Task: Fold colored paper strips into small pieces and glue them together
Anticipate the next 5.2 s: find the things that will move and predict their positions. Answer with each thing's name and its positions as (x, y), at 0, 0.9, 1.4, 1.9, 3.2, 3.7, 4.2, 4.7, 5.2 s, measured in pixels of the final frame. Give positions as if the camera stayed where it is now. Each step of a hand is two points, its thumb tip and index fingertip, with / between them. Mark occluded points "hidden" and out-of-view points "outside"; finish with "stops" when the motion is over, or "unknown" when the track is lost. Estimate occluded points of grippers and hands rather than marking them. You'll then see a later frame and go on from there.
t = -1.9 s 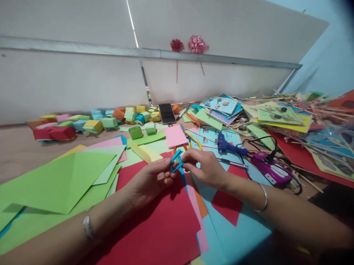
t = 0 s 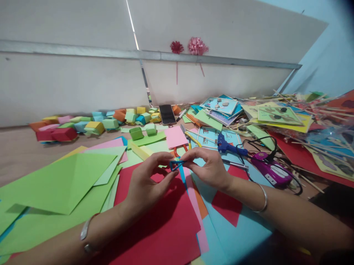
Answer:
blue paper strip: (176, 164) (178, 164) (177, 165) (177, 165) (180, 176) (181, 176) (180, 171) (173, 162) (166, 157)
scissors with red and yellow handles: (188, 140) (188, 140) (188, 140) (188, 140) (188, 140) (185, 136) (203, 140) (178, 168) (174, 169)
left hand: (174, 170)/(172, 159) (176, 170)/(175, 169) (175, 169)/(172, 176) (176, 169)/(174, 176) (180, 179)/(184, 180) (179, 175)/(184, 178) (181, 172)/(181, 175) (173, 158)/(173, 157) (171, 150)/(169, 154)
right hand: (182, 163)/(181, 163) (185, 162)/(180, 164) (183, 165)/(176, 157) (185, 165)/(176, 161) (227, 115)/(218, 118) (183, 150)/(184, 144) (199, 140)/(203, 145) (190, 177)/(186, 172) (176, 161)/(185, 174)

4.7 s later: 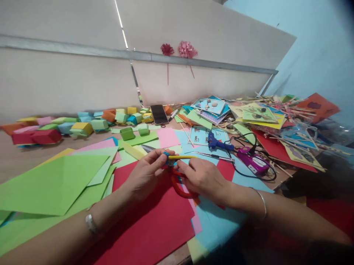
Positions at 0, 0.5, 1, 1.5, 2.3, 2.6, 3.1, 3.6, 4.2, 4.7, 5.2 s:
blue paper strip: (167, 158) (161, 153) (159, 150) (151, 146) (152, 145) (155, 144) (154, 140) (153, 142) (155, 143) stops
scissors with red and yellow handles: (173, 163) (169, 165) (167, 163) (163, 157) (165, 157) (180, 151) (182, 150) (180, 154) (180, 155) (195, 138) (190, 143)
left hand: (167, 154)/(167, 154) (165, 147)/(164, 151) (160, 143)/(162, 146) (149, 141)/(153, 142) (157, 137)/(153, 140) (158, 140)/(154, 142) (157, 140)/(153, 142) (159, 142)/(156, 143) (160, 142)/(158, 144) (162, 144)/(157, 147) (162, 142)/(155, 145)
right hand: (184, 171)/(180, 167) (170, 157)/(179, 169) (172, 153)/(179, 166) (179, 147)/(177, 159) (172, 162)/(169, 167) (177, 170)/(173, 167) (178, 161)/(179, 148) (175, 164)/(175, 154) (176, 164)/(177, 153) (187, 143)/(191, 134) (186, 150)/(181, 137)

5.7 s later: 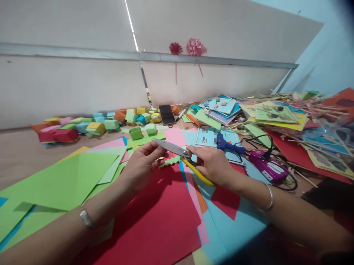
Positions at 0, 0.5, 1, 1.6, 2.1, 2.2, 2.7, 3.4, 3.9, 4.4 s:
blue paper strip: (163, 147) (169, 151) (172, 157) (171, 162) (179, 161) (179, 162) (179, 161) stops
scissors with red and yellow handles: (188, 157) (198, 147) (186, 134) (192, 134) stops
left hand: (168, 146)/(166, 146) (174, 152)/(168, 153) (175, 157)/(172, 159) (175, 164)/(174, 157) (176, 167)/(179, 164) (176, 168)/(179, 164) (175, 165)/(175, 168) (177, 166)/(177, 170) (177, 164)/(176, 168) (177, 165)/(177, 166)
right hand: (193, 165)/(185, 152) (198, 151)/(200, 141) (189, 136)/(186, 136) (181, 163)/(177, 166) (189, 156)/(185, 162) (189, 156)/(185, 162) (185, 158)/(180, 162) (181, 163)/(182, 167) (185, 159)/(184, 163) (186, 160)/(184, 164)

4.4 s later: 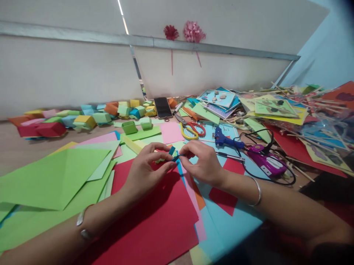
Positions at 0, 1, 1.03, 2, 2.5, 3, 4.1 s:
blue paper strip: (174, 155) (178, 160) (178, 160) (177, 160) (176, 160) (178, 163) (168, 151)
left hand: (174, 161)/(173, 162) (173, 164)/(174, 168) (173, 164)/(174, 168) (175, 164)/(175, 168) (173, 164)/(174, 168) (175, 163)/(175, 167) (168, 151)/(168, 151)
right hand: (183, 155)/(181, 160) (182, 159)/(184, 163) (182, 159)/(183, 164) (181, 160)/(180, 164) (180, 162)/(177, 164) (179, 164)/(177, 168) (177, 155)/(178, 155)

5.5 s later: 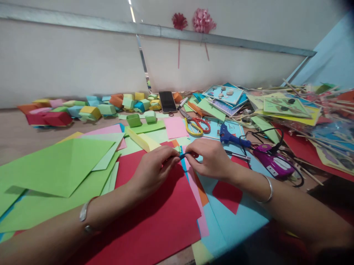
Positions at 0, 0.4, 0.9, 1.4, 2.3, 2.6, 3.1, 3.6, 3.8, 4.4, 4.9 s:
left hand: (178, 159)/(179, 164) (180, 162)/(181, 167) (179, 160)/(182, 164) (177, 157)/(177, 163) (176, 159)/(185, 160) (173, 157)/(182, 156) (175, 155)/(181, 154) (175, 157)/(182, 156) (175, 155)/(180, 157) (178, 159)/(185, 162) (175, 156)/(182, 159)
right hand: (188, 153)/(187, 156) (189, 155)/(189, 160) (184, 155)/(184, 164) (182, 157)/(181, 164) (189, 153)/(189, 161) (184, 153)/(183, 163) (181, 155)/(178, 158) (181, 155)/(181, 157) (179, 160)/(177, 156) (189, 153)/(189, 160) (182, 154)/(181, 160)

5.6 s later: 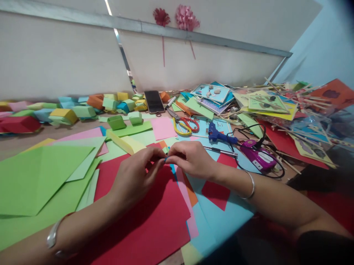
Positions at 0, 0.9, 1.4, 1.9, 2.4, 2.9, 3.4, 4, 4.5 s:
blue paper strip: (166, 159) (169, 152) (166, 156) (168, 155) (174, 155) (169, 154) (172, 154) (167, 161) (170, 162)
blue hot glue gun: (219, 135) (219, 135) (219, 135) (219, 135) (218, 135) (261, 83) outside (210, 176) (199, 185)
left hand: (161, 159)/(164, 160) (161, 158)/(168, 155) (166, 162)/(168, 162) (170, 162)/(171, 156) (174, 165)/(169, 156) (171, 163)/(171, 150) (169, 164)/(166, 157) (166, 165)/(161, 168) (164, 165)/(163, 172)
right hand: (164, 159)/(171, 163) (172, 146)/(168, 148) (173, 152)/(164, 152) (175, 151)/(167, 150) (227, 139)/(226, 138) (255, 103)/(254, 98) outside (217, 184)/(214, 182) (210, 188)/(211, 192)

